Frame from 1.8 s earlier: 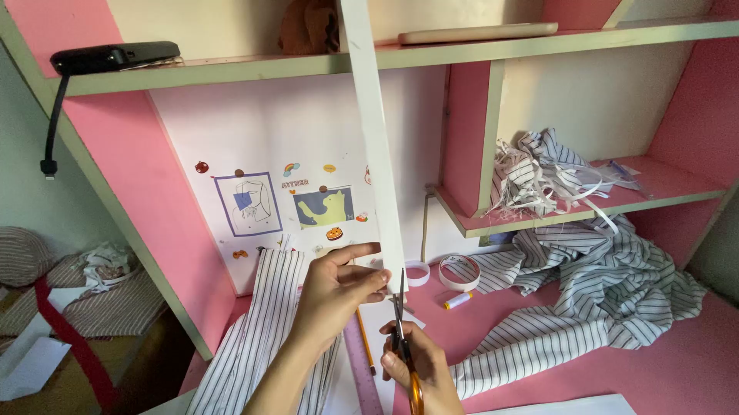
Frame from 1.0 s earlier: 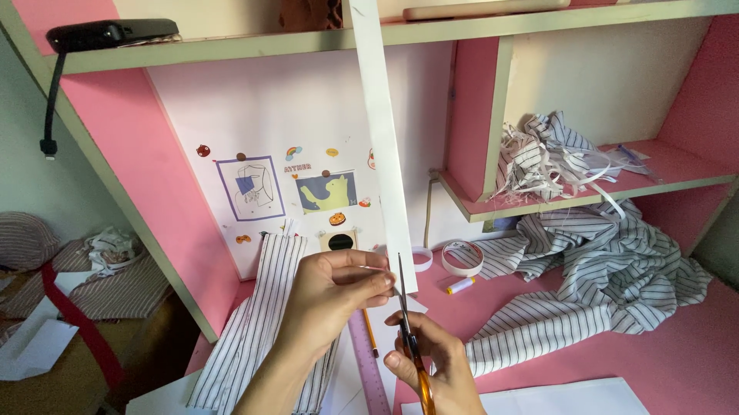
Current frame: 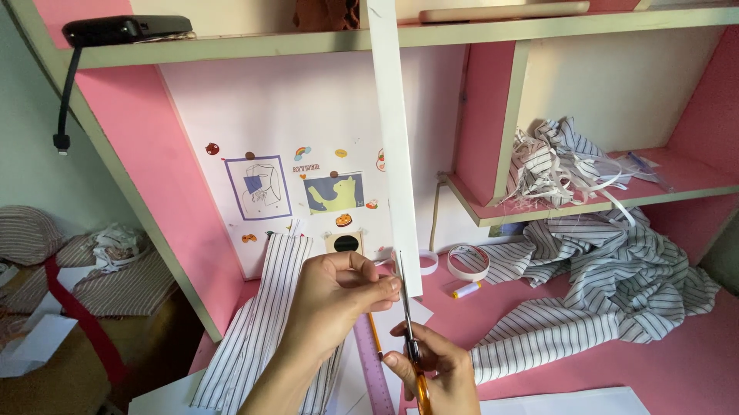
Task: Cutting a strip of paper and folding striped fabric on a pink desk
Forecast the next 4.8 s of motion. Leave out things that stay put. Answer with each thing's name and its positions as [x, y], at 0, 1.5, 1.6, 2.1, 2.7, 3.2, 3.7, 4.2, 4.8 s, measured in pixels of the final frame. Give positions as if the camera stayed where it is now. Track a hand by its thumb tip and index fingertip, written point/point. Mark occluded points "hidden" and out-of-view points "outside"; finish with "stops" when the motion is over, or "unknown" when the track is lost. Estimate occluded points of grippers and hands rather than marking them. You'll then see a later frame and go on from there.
orange-handled scissors: [411, 337] [420, 326] [415, 318] [411, 310] [411, 303] [433, 341] [428, 301] [411, 267] [408, 262]
long white paper strip: [394, 129] [397, 134] [397, 127] [395, 116] [390, 114] [393, 109] [393, 105] stops
left hand: [397, 282]/[378, 282] [399, 290]/[357, 287] [401, 293]/[359, 290] [402, 293]/[351, 291] [401, 287]/[353, 289] [397, 290]/[350, 290] [402, 296]/[349, 295] [401, 302]/[360, 296] [392, 307]/[351, 297]
right hand: [383, 355]/[392, 337] [403, 347]/[400, 335] [400, 339]/[393, 325] [386, 326]/[388, 320] [383, 324]/[390, 320] [422, 370]/[411, 367] [411, 313]/[412, 310] [384, 274]/[387, 278] [379, 271]/[392, 281]

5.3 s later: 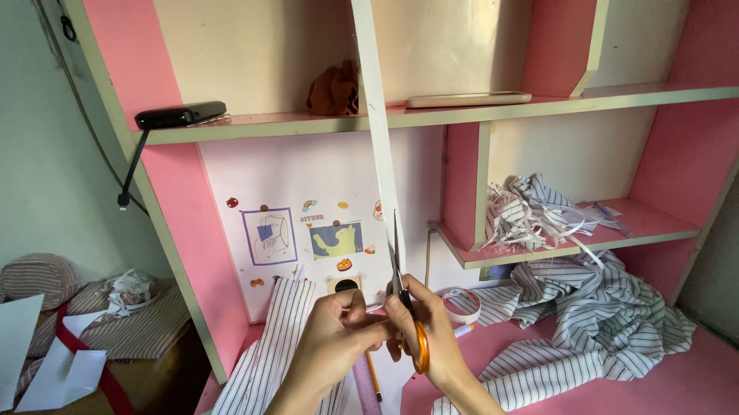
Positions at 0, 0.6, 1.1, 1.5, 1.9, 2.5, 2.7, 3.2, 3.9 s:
orange-handled scissors: [402, 294] [402, 274] [392, 256] [398, 263] [399, 252] [393, 252] [389, 251] [389, 261] [388, 216]
right hand: [384, 296]/[388, 310] [381, 276]/[390, 292] [369, 257]/[381, 273] [377, 265]/[386, 281] [376, 253]/[389, 272] [367, 255]/[381, 269] [364, 257]/[384, 272] [371, 266]/[376, 277] [364, 215]/[383, 238]

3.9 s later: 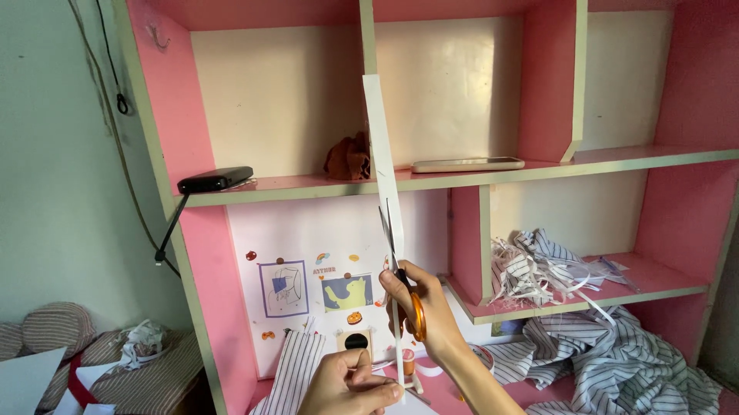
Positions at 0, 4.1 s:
orange-handled scissors: [400, 273] [410, 311]
long white paper strip: [393, 231] [393, 252]
left hand: [401, 390]/[354, 384] [310, 286]/[329, 294]
right hand: [378, 272]/[396, 295] [389, 317]/[392, 324]

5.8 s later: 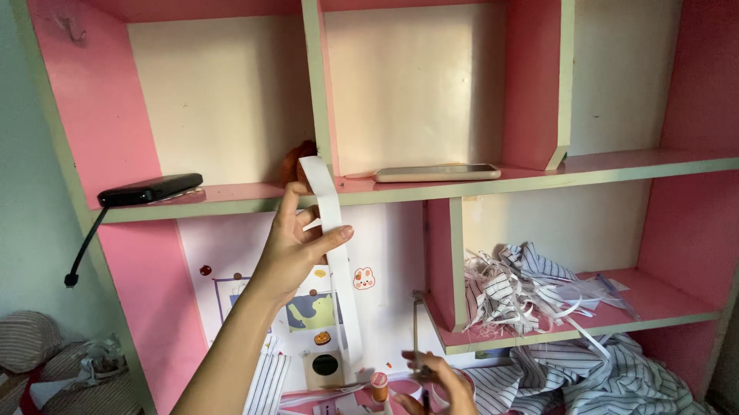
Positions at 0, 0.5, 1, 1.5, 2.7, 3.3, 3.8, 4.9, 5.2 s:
orange-handled scissors: [419, 369] [400, 350] [392, 340] [392, 338] [395, 336] [397, 331] [404, 325] [372, 351] [422, 315]
long white paper strip: [341, 267] [338, 284] [348, 294] [359, 292] [360, 295] [362, 284] stops
left hand: [350, 229]/[322, 201] [329, 213]/[322, 221] [331, 209]/[325, 243] [351, 217]/[339, 252] [367, 354]/[368, 353] [369, 376]/[366, 364] [372, 390]/[369, 383] [364, 401]/[360, 399] [362, 401]/[356, 402]
right hand: [391, 395]/[408, 357] [374, 369]/[390, 354] [368, 352]/[389, 346] [370, 351]/[390, 344] [376, 353]/[390, 343] [381, 343]/[393, 337] [393, 328]/[408, 321] [352, 358]/[363, 368] [382, 311]/[410, 316]

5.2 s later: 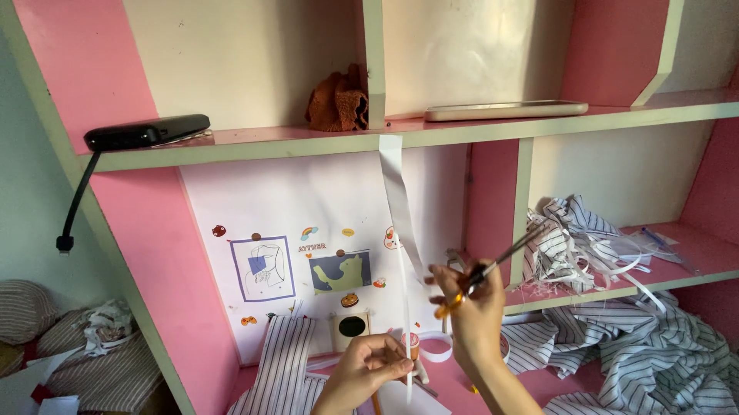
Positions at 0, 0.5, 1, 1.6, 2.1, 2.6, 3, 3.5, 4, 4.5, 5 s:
orange-handled scissors: [483, 273] [444, 247] [451, 257] [445, 249] [459, 262] [639, 332] [502, 372] [415, 300] [402, 277] [400, 270] [400, 269]
left hand: [415, 365]/[408, 365] [416, 361]/[410, 363] [409, 358]/[406, 355] [408, 356]/[403, 357] [406, 361]/[400, 359] [411, 360]/[403, 362] [417, 375]/[410, 379] [413, 379]/[406, 383] [407, 378]/[403, 381] [404, 378]/[398, 377] [404, 378]/[396, 377]
right hand: [435, 270]/[467, 274] [401, 240]/[437, 248] [410, 250]/[440, 257] [400, 241]/[431, 248] [417, 254]/[446, 261] [579, 333]/[617, 323] outside/[485, 374] [396, 313]/[395, 308] [381, 288]/[382, 276] [379, 277]/[379, 266] [378, 281]/[380, 264]

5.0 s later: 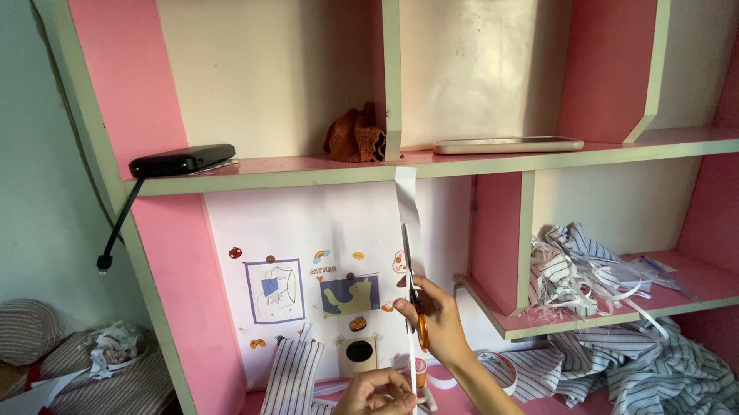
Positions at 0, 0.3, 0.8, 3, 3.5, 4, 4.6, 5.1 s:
orange-handled scissors: [413, 290] [412, 291] [417, 304] [404, 272] [406, 271] [420, 306] [477, 361] [448, 310]
right hand: [393, 301]/[393, 285] [389, 305]/[394, 296] [400, 314]/[396, 304] [381, 283]/[389, 275] [385, 285]/[390, 280] [405, 318]/[405, 318] [467, 385]/[462, 377] [425, 324]/[421, 320]

